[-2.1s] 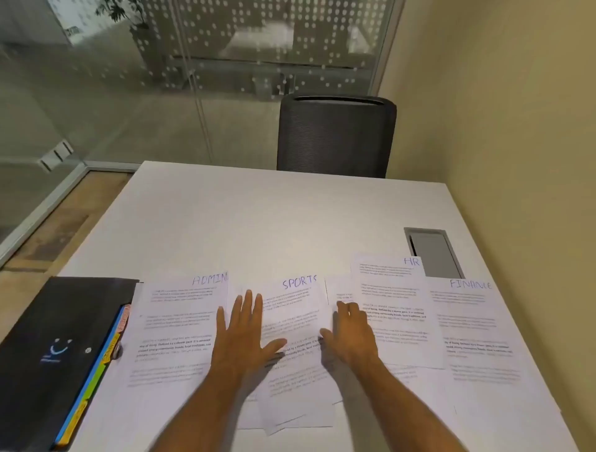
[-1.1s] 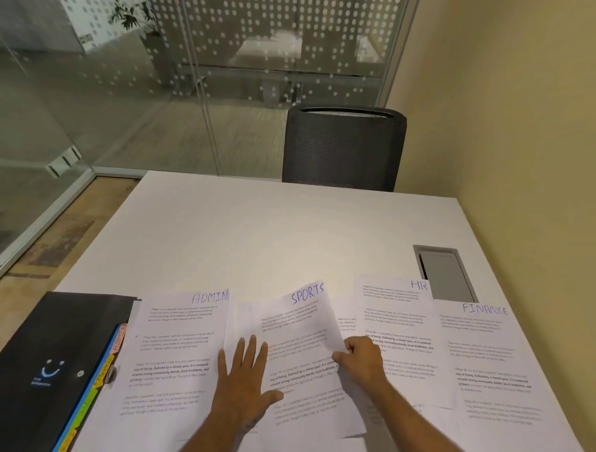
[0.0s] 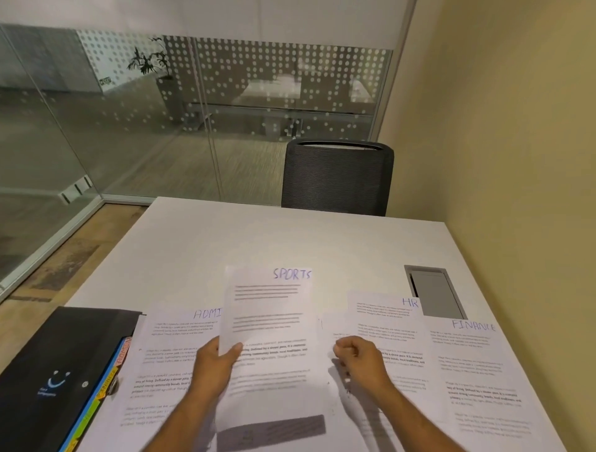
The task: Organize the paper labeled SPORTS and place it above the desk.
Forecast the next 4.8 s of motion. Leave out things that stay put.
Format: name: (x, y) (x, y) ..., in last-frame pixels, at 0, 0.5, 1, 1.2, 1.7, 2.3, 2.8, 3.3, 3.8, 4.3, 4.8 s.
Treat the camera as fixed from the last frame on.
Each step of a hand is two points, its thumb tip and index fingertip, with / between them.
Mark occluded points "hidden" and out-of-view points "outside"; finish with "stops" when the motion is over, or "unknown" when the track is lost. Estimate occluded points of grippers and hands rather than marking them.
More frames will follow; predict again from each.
paper labeled SPORTS: (268, 343) (224, 356) (243, 352) (250, 350) (272, 350) (276, 355) (285, 352) (314, 351) (328, 350) (334, 353) (334, 353)
paper labeled SPORTS: hidden hidden hidden hidden hidden (529, 406) (529, 406) (529, 406) (521, 405) (529, 393) (561, 315)
paper labeled HR: (391, 354) (391, 356) (350, 362) (333, 362) (339, 363) stops
paper labeled FINANCE: (480, 389) (480, 389) (480, 389) (480, 389) (485, 389) (446, 369) (436, 374) (448, 384) stops
left hand: (241, 349)/(240, 339) (193, 358)/(188, 351) (214, 355)/(211, 349) (221, 354)/(219, 350) (244, 353)/(242, 350) (250, 356)/(246, 352) (259, 352)/(255, 348) (287, 349)/(286, 345) (303, 349)/(301, 341) stops
right hand: (338, 350)/(336, 351) (351, 384)/(377, 361) (328, 406)/(359, 370) (334, 406)/(352, 364) (409, 404)/(427, 379) (396, 412)/(417, 378) (402, 411)/(414, 380) (464, 400)/(474, 390) (490, 406)/(524, 402) (536, 397)/(527, 394) (543, 313)/(543, 310)

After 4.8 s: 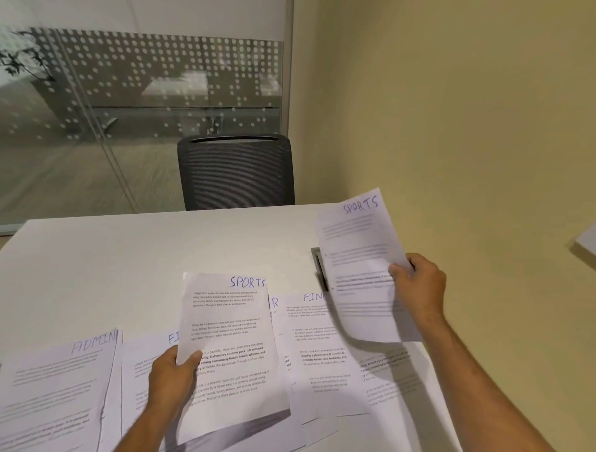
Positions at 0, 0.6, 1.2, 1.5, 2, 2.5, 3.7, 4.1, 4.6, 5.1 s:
paper labeled SPORTS: (231, 349) (238, 339) (221, 343) (197, 344) (200, 343) (203, 341) (180, 345) (164, 356) (154, 364) (143, 371)
paper labeled SPORTS: (370, 268) (229, 340) (199, 345) hidden hidden hidden hidden hidden hidden hidden
paper labeled FINANCE: (321, 354) (321, 354) (321, 354) (321, 354) (321, 354) (321, 354) (321, 354) (292, 367) (284, 382) (244, 396)
paper labeled ADMIN: hidden (378, 358) (378, 358) (375, 356) (345, 352) (340, 360) (360, 358) (361, 365) stops
left hand: (199, 354)/(196, 348) (184, 334)/(204, 336) (191, 358)/(188, 346) (161, 356)/(156, 342) (167, 357)/(163, 342) (171, 355)/(167, 342) (149, 363)/(142, 350) (129, 375)/(123, 364) (118, 385)/(111, 374) (104, 394)/(100, 380)
right hand: (395, 268)/(395, 266) (277, 329)/(274, 318) (256, 337)/(259, 323) (322, 352)/(354, 339) (321, 377)/(346, 351) (364, 364)/(374, 353) (345, 369)/(371, 345) (302, 408)/(323, 381) (313, 393)/(334, 357) (235, 441)/(252, 390)

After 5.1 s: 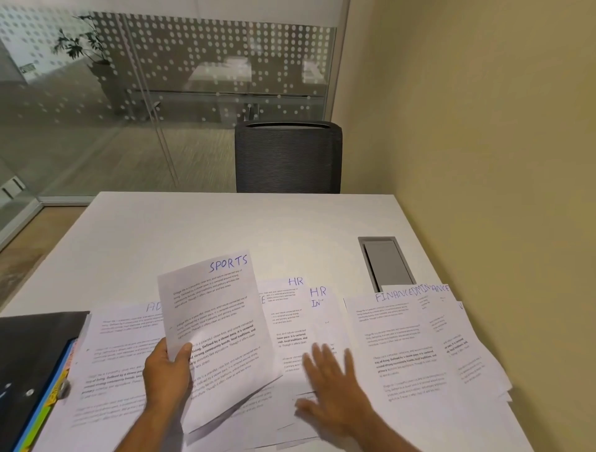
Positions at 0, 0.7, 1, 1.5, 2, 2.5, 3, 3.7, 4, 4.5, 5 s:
paper labeled SPORTS: (217, 332) (206, 340) (207, 339) (211, 334) (212, 331) (195, 329) (200, 334) (202, 332) (206, 333) (213, 332) (229, 333)
paper labeled SPORTS: hidden hidden hidden hidden hidden hidden hidden (317, 334) (348, 330) (368, 313) (402, 275)
paper labeled HR: (291, 337) (349, 326) (348, 325) (377, 319) (366, 287) stops
paper labeled ADMIN: hidden hidden hidden (336, 357) (311, 360) (274, 370) (273, 373) (248, 376) (280, 368) stops
left hand: (188, 347)/(182, 335) (175, 354)/(169, 343) (177, 353)/(172, 343) (182, 347)/(178, 335) (180, 343)/(174, 332) (167, 342)/(161, 333) (169, 346)/(163, 337) (171, 344)/(164, 335) (175, 345)/(168, 336) (181, 343)/(175, 334) (198, 341)/(192, 331)
right hand: (297, 404)/(308, 362) (347, 373)/(379, 351) (328, 404)/(344, 378) (339, 378)/(364, 352) (297, 406)/(316, 379) (289, 396)/(301, 352) (325, 367)/(346, 348) (321, 342)/(335, 359) (363, 344)/(370, 355) (387, 320)/(387, 324) (434, 296)/(440, 293)

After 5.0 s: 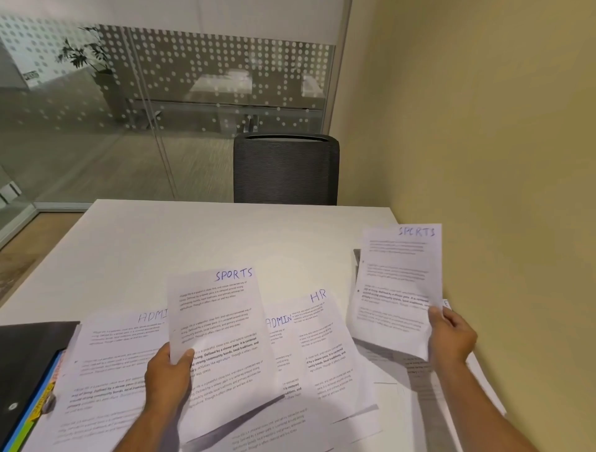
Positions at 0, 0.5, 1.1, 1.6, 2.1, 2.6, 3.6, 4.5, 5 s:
paper labeled SPORTS: (222, 347) (236, 345) (267, 330) (215, 329) (172, 342) (259, 336) (348, 321) (354, 330) (356, 328)
paper labeled SPORTS: (397, 289) (298, 317) (274, 324) hidden hidden hidden hidden hidden hidden
paper labeled FINANCE: (264, 378) (264, 378) (264, 378) (264, 378) (264, 378) (265, 375) (266, 371) (218, 373) (201, 363)
paper labeled ADMIN: (284, 387) hidden hidden (259, 387) (312, 373) (357, 361) stops
left hand: (189, 354)/(184, 344) (231, 343)/(229, 330) (231, 341)/(224, 328) (174, 339)/(177, 333) (134, 362)/(130, 357) (221, 337)/(222, 331) (245, 376)/(216, 357) (167, 367)/(169, 365) (256, 339)/(252, 317)
right hand: (429, 311)/(434, 308) (336, 328)/(338, 325) (299, 343)/(304, 325) (274, 385)/(287, 351) (319, 375)/(350, 347) (292, 340)/(290, 331) (369, 340)/(369, 334) (376, 349)/(377, 341) (382, 345)/(384, 339)

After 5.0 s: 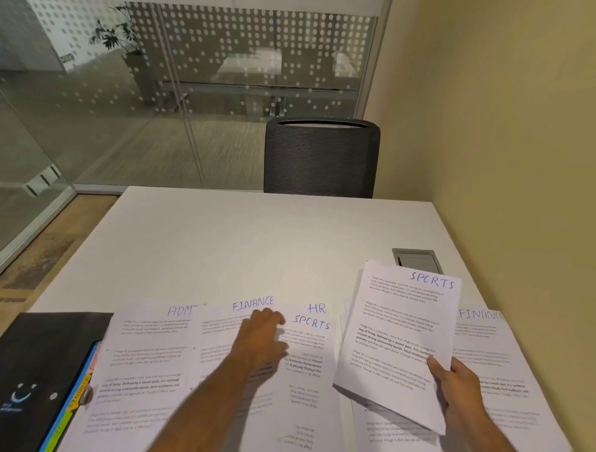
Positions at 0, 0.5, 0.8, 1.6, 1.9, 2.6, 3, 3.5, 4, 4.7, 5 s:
paper labeled SPORTS: (399, 340) (401, 337) (403, 339) (371, 324) (348, 333) (338, 326) (335, 326) (379, 314) (366, 317) stops
paper labeled SPORTS: (303, 377) (310, 368) (310, 368) (355, 333) (349, 334) (338, 327) (334, 327) hidden hidden hidden hidden
paper labeled FINANCE: (233, 368) (233, 368) (233, 368) (233, 368) (233, 368) (233, 368) (233, 368) (268, 368) (283, 373) hidden hidden
paper labeled ADMIN: (142, 384) (142, 384) (142, 384) (142, 384) (142, 384) (142, 384) (142, 384) (142, 384) (150, 386) (277, 394) (277, 394)
paper labeled HR: hidden hidden hidden hidden hidden hidden hidden hidden hidden (170, 408) (191, 405)
left hand: (290, 345)/(285, 321) (302, 348)/(305, 310) (302, 343)/(310, 313) (374, 256)/(365, 256) (357, 254)/(350, 257) (303, 318)/(290, 297) (294, 329)/(281, 307) (300, 393)/(280, 347) (218, 371)/(181, 353) (258, 389)/(236, 348) (236, 379)/(208, 348)
right hand: (430, 363)/(431, 355) (427, 357)/(428, 349) (429, 360)/(429, 353) (390, 343)/(388, 332) (397, 326)/(379, 323) (367, 345)/(368, 332) (354, 342)/(356, 333) (394, 341)/(403, 326) (382, 346)/(387, 331) (381, 349)/(388, 336) (378, 350)/(386, 336)

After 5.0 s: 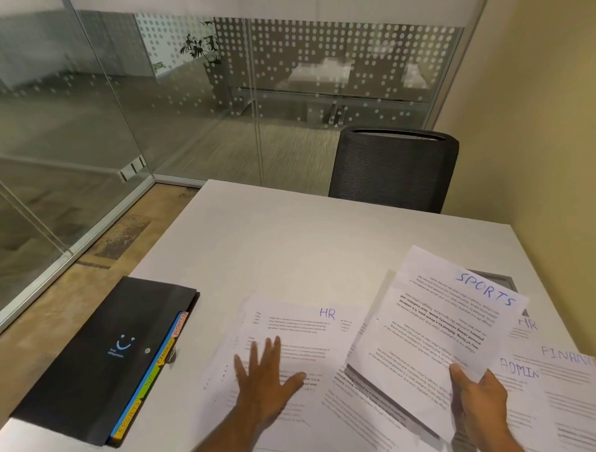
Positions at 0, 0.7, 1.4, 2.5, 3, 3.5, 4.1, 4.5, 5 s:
paper labeled SPORTS: (436, 336) (431, 331) (424, 334) (419, 335) (419, 335) (418, 334) (416, 336) (402, 335) (381, 320)
paper labeled SPORTS: hidden hidden hidden hidden hidden (237, 343) (236, 359) (228, 325) (266, 283)
paper labeled ADMIN: hidden hidden hidden (244, 367) (243, 366) (264, 371) (258, 383) (258, 383) hidden
left hand: (303, 369)/(276, 336) (250, 359)/(224, 334) (243, 358)/(230, 331) (238, 350)/(207, 336) (236, 349)/(205, 339) (264, 338)/(265, 351) (236, 342)/(210, 336) (203, 298)/(204, 300) (233, 251)/(232, 247)
right hand: (452, 370)/(460, 358) (448, 365)/(454, 355) (441, 367)/(446, 356) (433, 365)/(438, 352) (435, 363)/(443, 352) (435, 363)/(439, 352) (435, 365)/(441, 354) (420, 364)/(424, 351) (402, 347)/(404, 332)

